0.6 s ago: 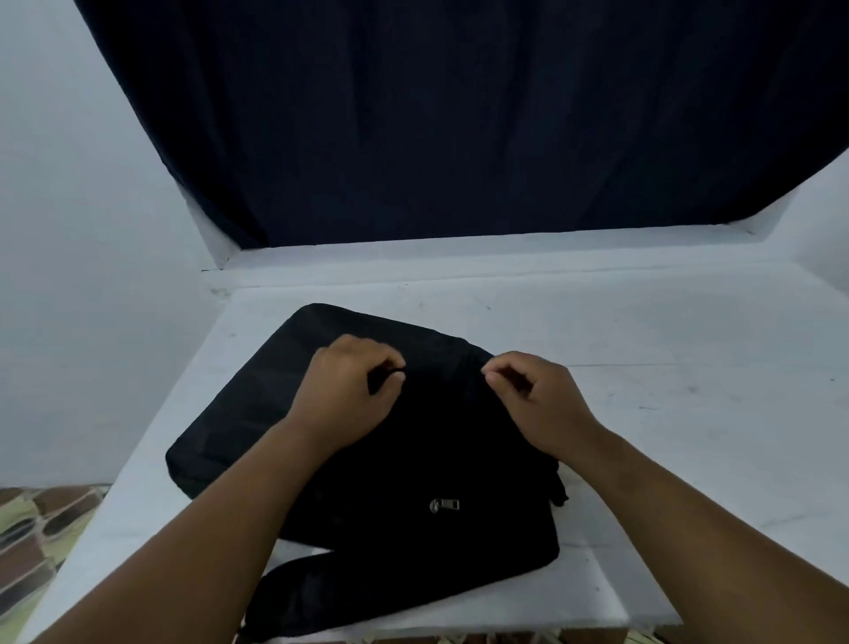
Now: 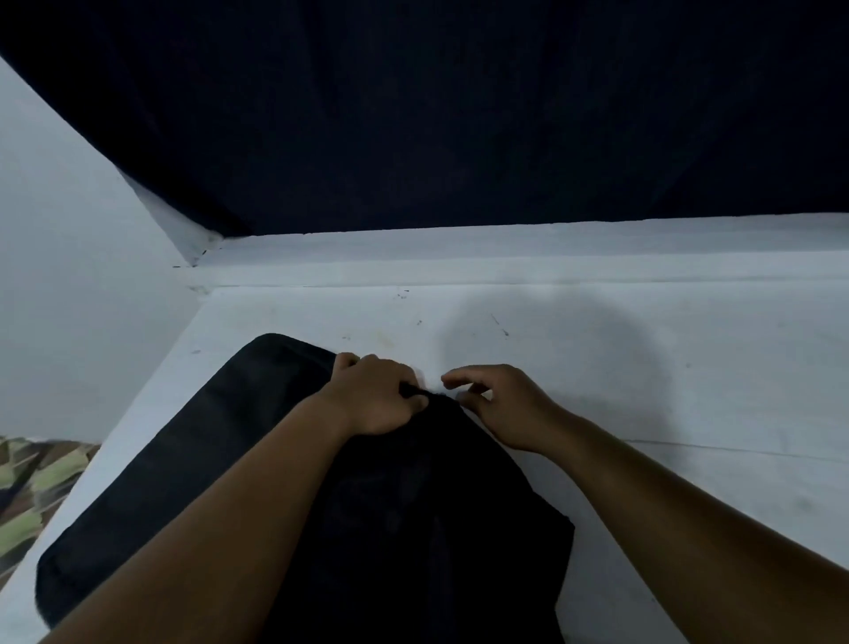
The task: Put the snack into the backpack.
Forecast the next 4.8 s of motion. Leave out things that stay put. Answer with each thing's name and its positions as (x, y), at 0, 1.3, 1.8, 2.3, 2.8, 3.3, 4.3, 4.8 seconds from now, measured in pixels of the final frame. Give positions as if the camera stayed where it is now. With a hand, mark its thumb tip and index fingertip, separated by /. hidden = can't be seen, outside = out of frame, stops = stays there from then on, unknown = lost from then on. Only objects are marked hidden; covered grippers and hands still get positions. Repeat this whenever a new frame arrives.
black backpack: (325, 511) (334, 523) (293, 547) (286, 552) (285, 594) (299, 620) (325, 622) (343, 602)
left hand: (426, 388)/(419, 397) (427, 368)/(422, 382) (540, 594)/(568, 577) (521, 479)/(545, 511) outside outside outside outside
right hand: (460, 392)/(444, 378) (578, 513)/(563, 518) (591, 643)/outside outside outside (609, 643)/outside (586, 617)/outside (598, 570)/(602, 599)

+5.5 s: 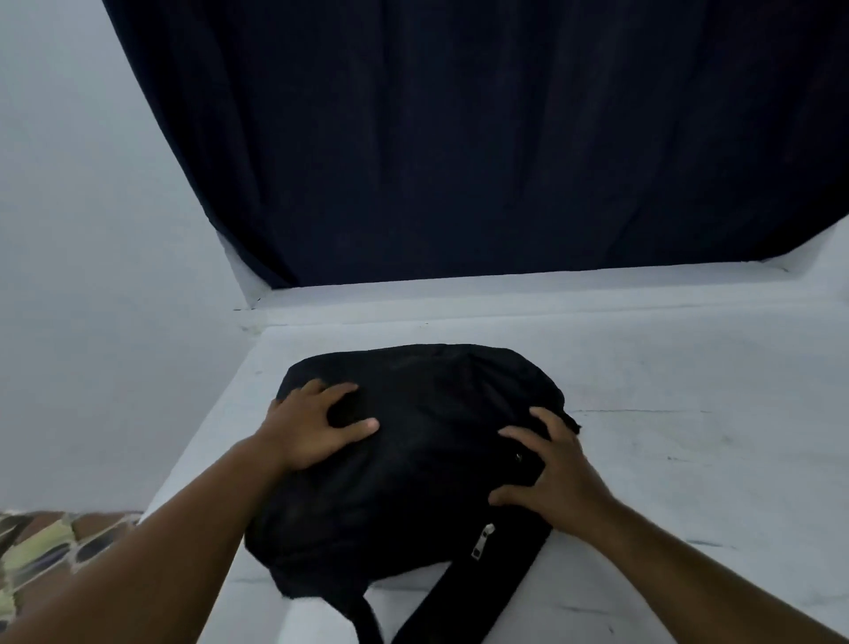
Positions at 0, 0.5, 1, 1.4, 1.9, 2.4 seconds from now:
black backpack: (405, 458) (397, 446) (392, 444) (479, 400) (614, 250) (618, 240)
left hand: (373, 413)/(355, 381) (360, 371)/(346, 370) (362, 396)/(363, 404) (431, 340)/(421, 337) (534, 267)/(526, 260) (558, 268)/(540, 252)
right hand: (486, 501)/(496, 436) (480, 414)/(519, 444) (458, 409)/(480, 405) (542, 359)/(551, 338) (675, 241)/(693, 201) (669, 256)/(686, 218)

